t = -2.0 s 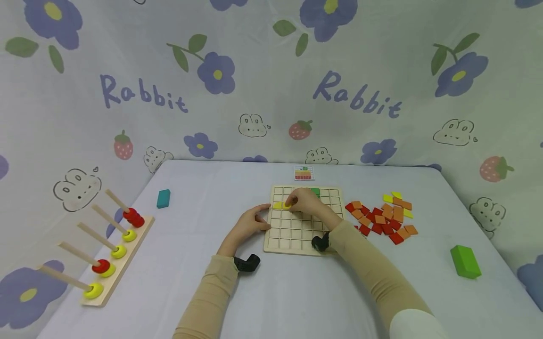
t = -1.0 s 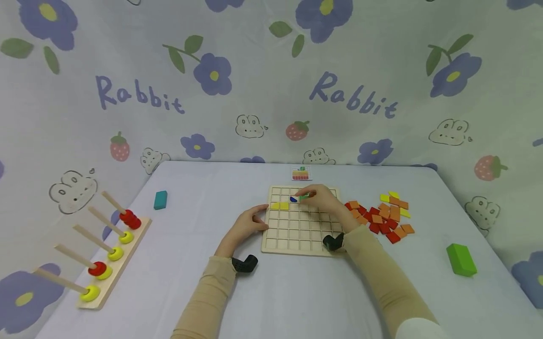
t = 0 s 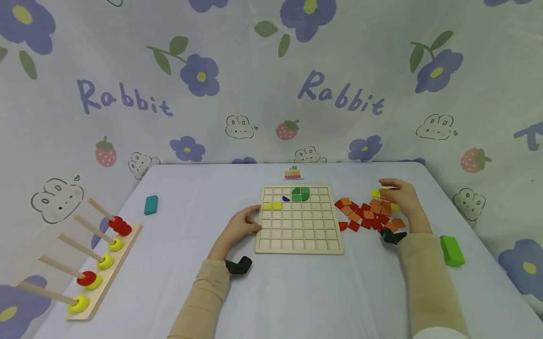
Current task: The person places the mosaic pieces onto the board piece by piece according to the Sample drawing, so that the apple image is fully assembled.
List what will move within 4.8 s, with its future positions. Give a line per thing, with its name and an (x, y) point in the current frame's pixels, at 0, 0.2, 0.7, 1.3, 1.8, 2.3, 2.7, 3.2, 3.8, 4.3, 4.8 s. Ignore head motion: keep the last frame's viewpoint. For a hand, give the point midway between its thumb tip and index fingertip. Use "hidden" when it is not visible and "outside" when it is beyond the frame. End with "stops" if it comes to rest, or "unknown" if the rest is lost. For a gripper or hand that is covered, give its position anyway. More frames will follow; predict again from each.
yellow square tile: (384, 190) (384, 190) (384, 190) (385, 187) (355, 182) (314, 195) (298, 198) (288, 205) stops
right hand: (378, 185) (383, 186) (382, 191) (383, 187) (351, 184) (311, 193) (294, 196) (283, 204) (282, 207) (284, 204) (318, 193)

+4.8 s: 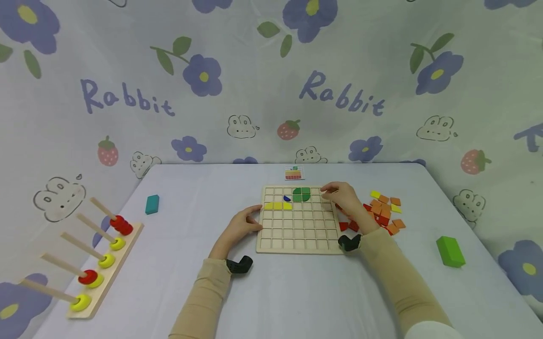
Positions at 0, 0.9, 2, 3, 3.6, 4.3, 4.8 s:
yellow square tile: (396, 208) (396, 207) (389, 201) (309, 202) (297, 207) stops
right hand: (318, 193) (397, 202) (388, 199) (304, 200) (293, 205) stops

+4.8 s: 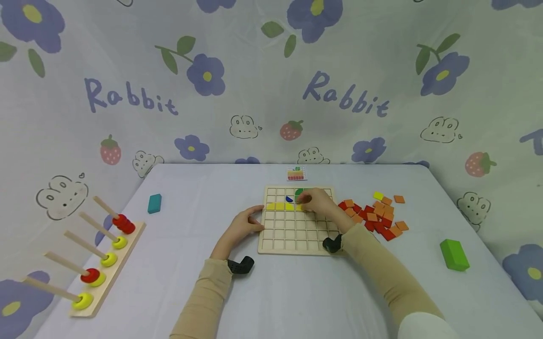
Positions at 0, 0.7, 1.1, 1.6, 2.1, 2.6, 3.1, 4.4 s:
yellow square tile: (378, 195) (378, 195) (378, 195) (378, 195) (375, 197) (356, 193) (327, 198) (310, 207)
right hand: (295, 205) (350, 187) (372, 191) (377, 194) (374, 193) (355, 189) (323, 191) (306, 206)

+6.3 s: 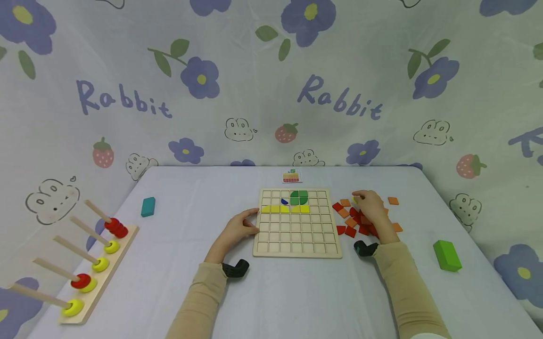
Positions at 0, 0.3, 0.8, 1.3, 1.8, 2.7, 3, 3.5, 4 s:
yellow quarter-circle tile: (355, 201) (347, 198) (320, 203) (314, 209) stops
orange square tile: (344, 202) (344, 202) (344, 202) (344, 202) (344, 202) (344, 202) (344, 202) (346, 201) (327, 199)
right hand: (352, 196) (343, 193) (315, 200) (309, 206) (309, 206) (329, 196) (340, 201) (343, 203) (325, 198)

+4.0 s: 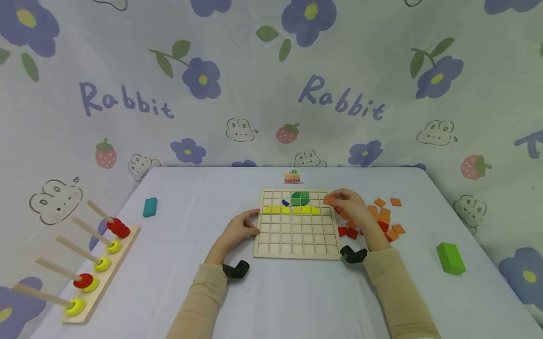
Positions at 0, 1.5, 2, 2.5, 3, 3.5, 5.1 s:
orange square tile: (328, 200) (317, 219) stops
orange square tile: hidden hidden (368, 220) (362, 209) (326, 215) (319, 227) (319, 228)
right hand: (326, 199) (351, 208) (362, 222) (355, 211) (325, 214) (316, 225) (383, 219)

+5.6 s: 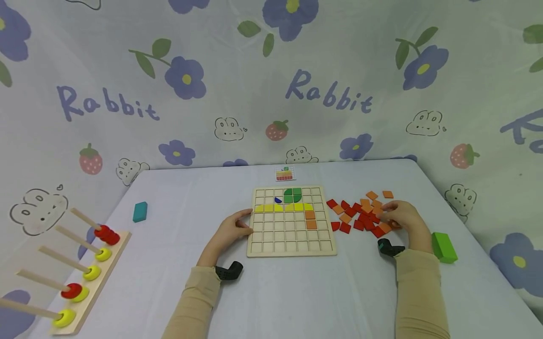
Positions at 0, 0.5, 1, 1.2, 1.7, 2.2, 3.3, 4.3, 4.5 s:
orange square tile: (384, 216) (376, 203) (330, 198) (312, 207) (303, 214) stops
orange square tile: hidden hidden (376, 204) (376, 204) (376, 204) (376, 204) hidden (374, 202) (364, 202)
right hand: (377, 214) (375, 203) (330, 197) (312, 204) (301, 210) (299, 210) (366, 194) (362, 207) (358, 203)

